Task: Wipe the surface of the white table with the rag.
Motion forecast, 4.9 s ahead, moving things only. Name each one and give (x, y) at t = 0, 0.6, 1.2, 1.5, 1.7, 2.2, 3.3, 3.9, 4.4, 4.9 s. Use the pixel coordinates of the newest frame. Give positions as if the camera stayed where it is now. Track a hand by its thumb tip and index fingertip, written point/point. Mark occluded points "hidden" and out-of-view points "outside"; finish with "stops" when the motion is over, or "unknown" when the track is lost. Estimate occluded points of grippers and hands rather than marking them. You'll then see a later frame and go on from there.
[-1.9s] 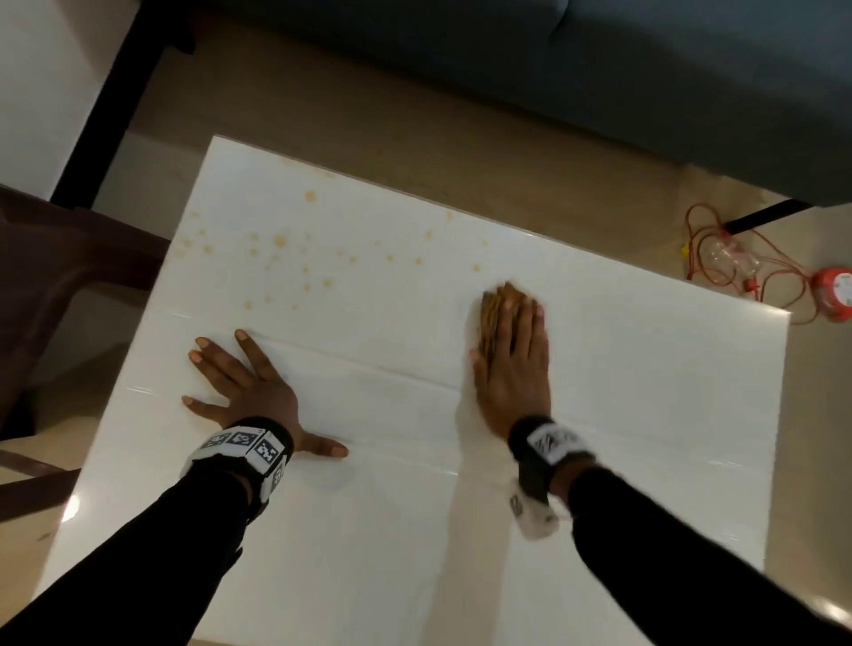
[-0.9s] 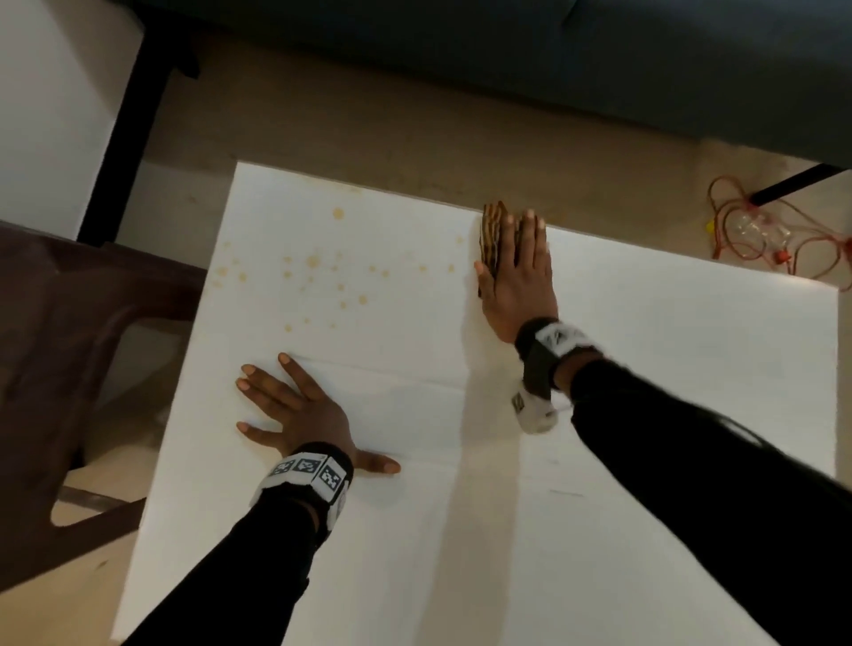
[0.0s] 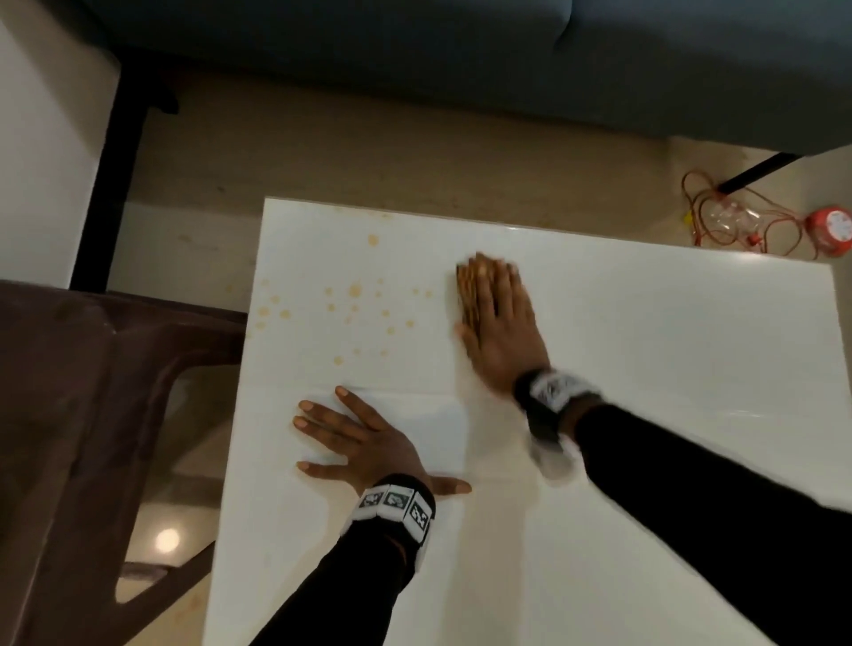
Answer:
brown checked rag: (481, 289) (450, 292) (428, 278) (404, 331) (387, 344) (361, 365) (317, 332) (260, 373) (253, 285) (252, 237)
left hand: (482, 474)/(326, 399) (336, 504)/(209, 387) (331, 503)/(216, 392) (331, 505)/(205, 387) (330, 503)/(206, 386) (324, 503)/(199, 380) (325, 501)/(195, 383) (290, 525)/(197, 388) (284, 527)/(181, 427) (322, 485)/(259, 357)
right hand: (461, 314)/(478, 272) (432, 319)/(445, 274) (409, 308)/(424, 259) (389, 361)/(410, 313) (374, 379)/(395, 329) (340, 402)/(366, 348) (299, 377)/(320, 319) (254, 415)/(263, 353) (246, 323)/(259, 264) (244, 275)/(259, 217)

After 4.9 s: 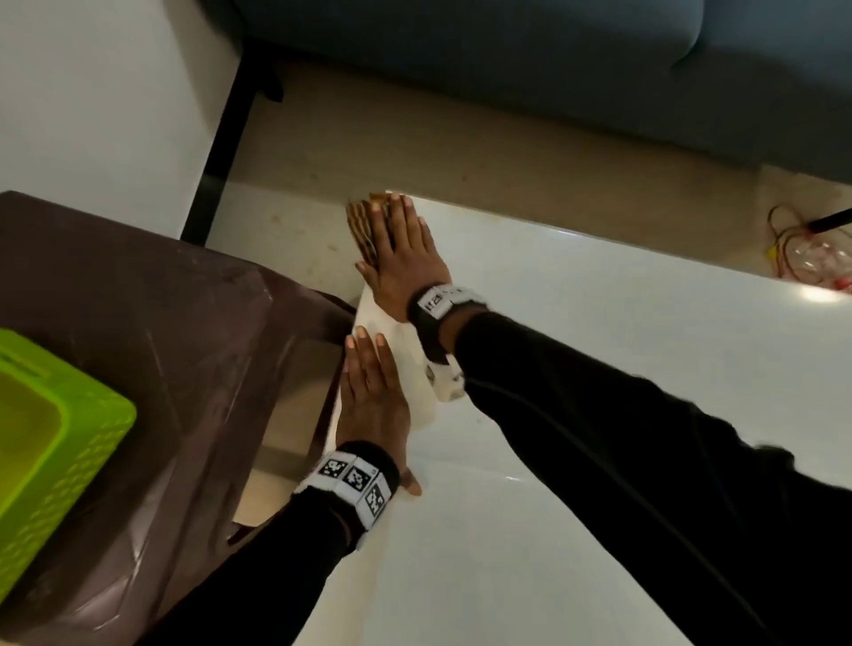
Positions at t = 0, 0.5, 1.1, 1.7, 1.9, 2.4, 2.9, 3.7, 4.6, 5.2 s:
brown checked rag: (373, 226) (569, 245) outside (753, 354) (562, 336) (606, 400) (424, 421) (443, 533) outside outside
left hand: (412, 468)/(372, 339) (591, 461)/(520, 318) unknown
right hand: (361, 261)/(380, 209) (554, 269)/(572, 230) outside (721, 369)/(761, 349) (529, 371)/(565, 326) (598, 435)/(606, 387) (394, 464)/(425, 410) (411, 571)/(451, 515) outside/(451, 630) (851, 642)/outside

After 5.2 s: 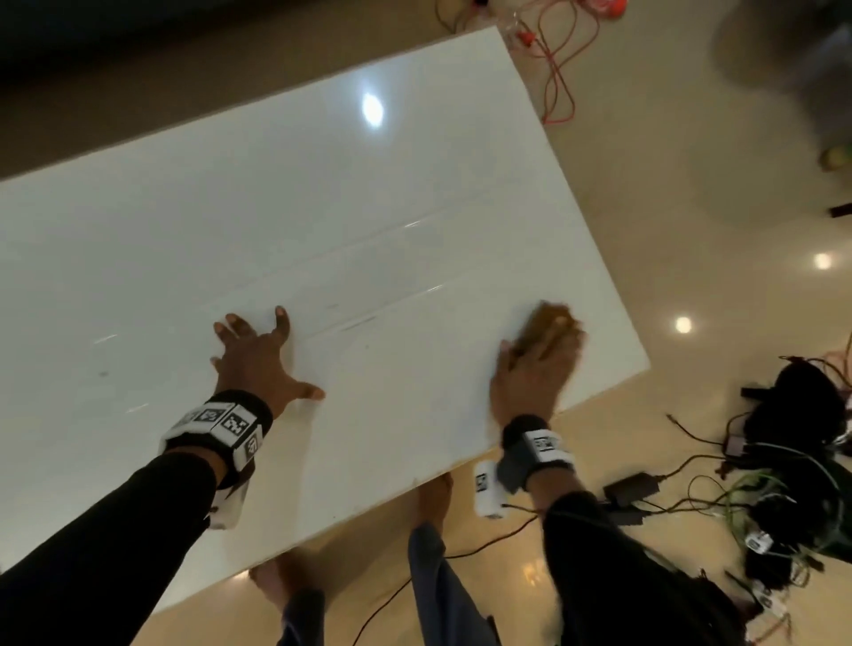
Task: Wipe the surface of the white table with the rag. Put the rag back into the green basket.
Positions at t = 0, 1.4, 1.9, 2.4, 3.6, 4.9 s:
brown checked rag: (545, 336) (425, 262) (357, 437) hidden hidden hidden
left hand: (326, 393)/(275, 305) (328, 391)/(269, 306) (256, 455)/(207, 384) unknown
right hand: (506, 343)/(554, 318) (428, 292)/(418, 231) (379, 431)/(350, 406) unknown

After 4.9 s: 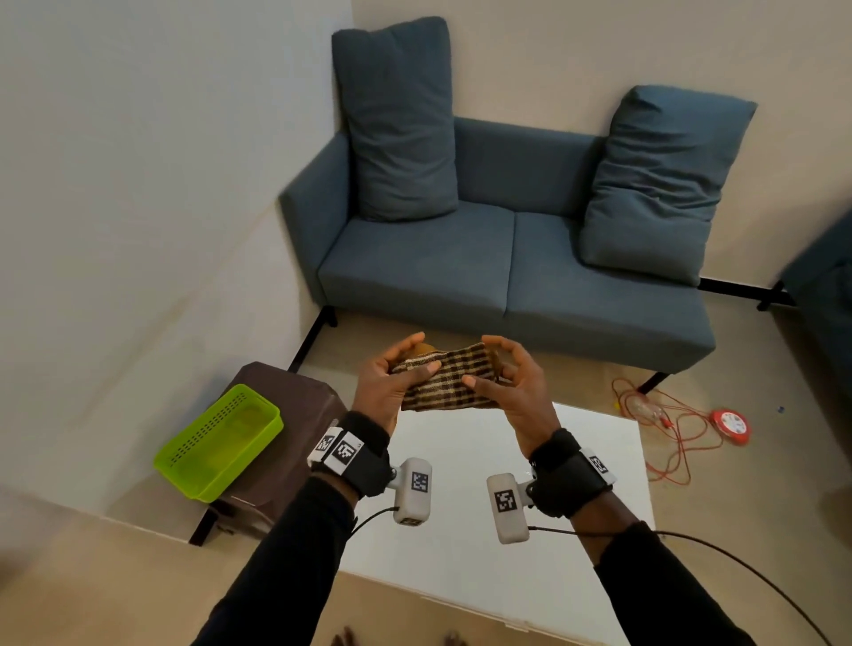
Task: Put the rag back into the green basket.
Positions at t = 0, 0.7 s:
brown checked rag: (446, 378) (420, 392)
left hand: (433, 369)/(422, 339) (403, 381)/(397, 376)
right hand: (469, 380)/(481, 349) (451, 361)/(451, 359)

